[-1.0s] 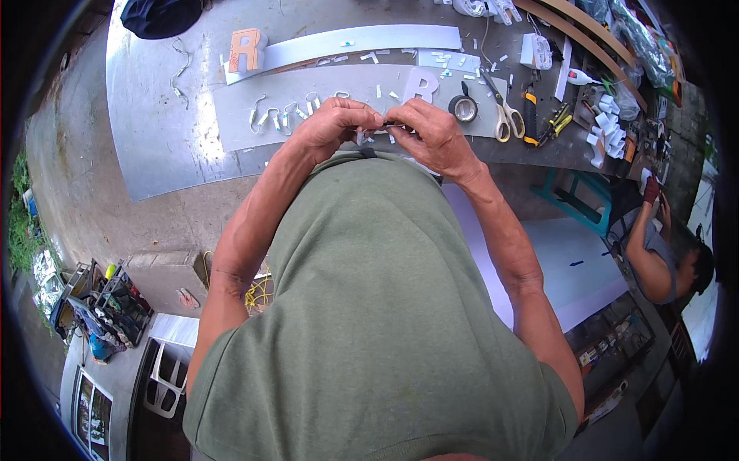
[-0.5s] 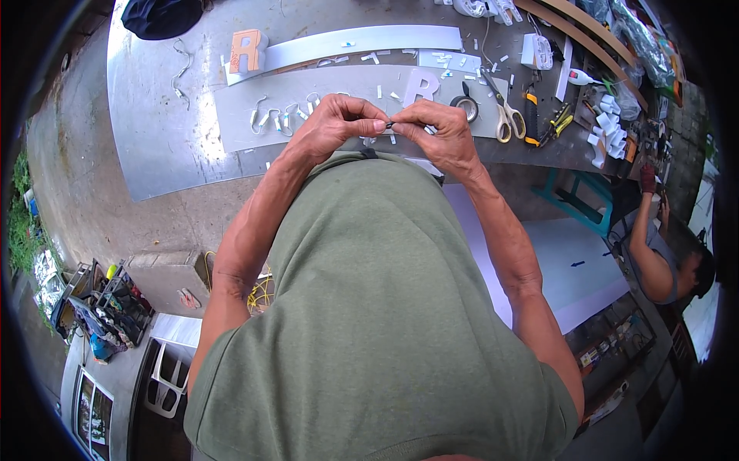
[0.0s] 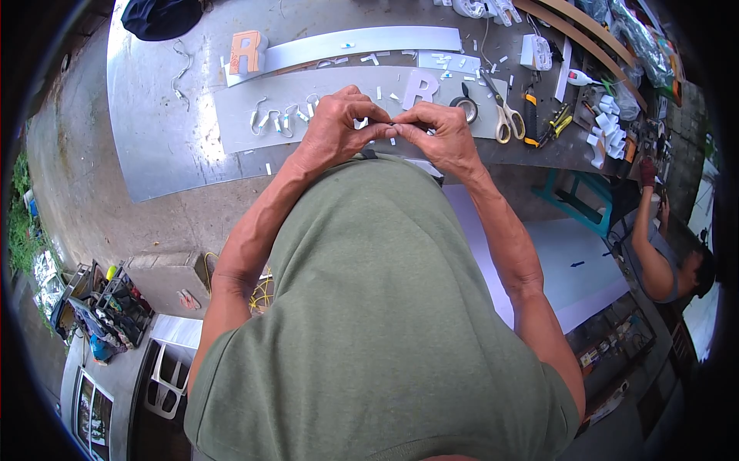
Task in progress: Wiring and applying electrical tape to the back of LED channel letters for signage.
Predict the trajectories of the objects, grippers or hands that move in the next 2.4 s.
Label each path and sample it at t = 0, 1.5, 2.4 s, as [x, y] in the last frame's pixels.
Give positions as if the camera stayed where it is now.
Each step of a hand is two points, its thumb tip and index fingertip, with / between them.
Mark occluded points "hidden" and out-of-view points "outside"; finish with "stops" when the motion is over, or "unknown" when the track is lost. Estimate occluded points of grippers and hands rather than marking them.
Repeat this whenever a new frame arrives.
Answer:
wired string of white LED modules with taped end: [309, 111] [310, 108] [342, 111]
left hand: [392, 136]/[391, 121] [384, 134]/[380, 132] [379, 79]/[377, 74]
right hand: [398, 128]/[396, 121] [395, 132]/[398, 128] [391, 73]/[386, 68]

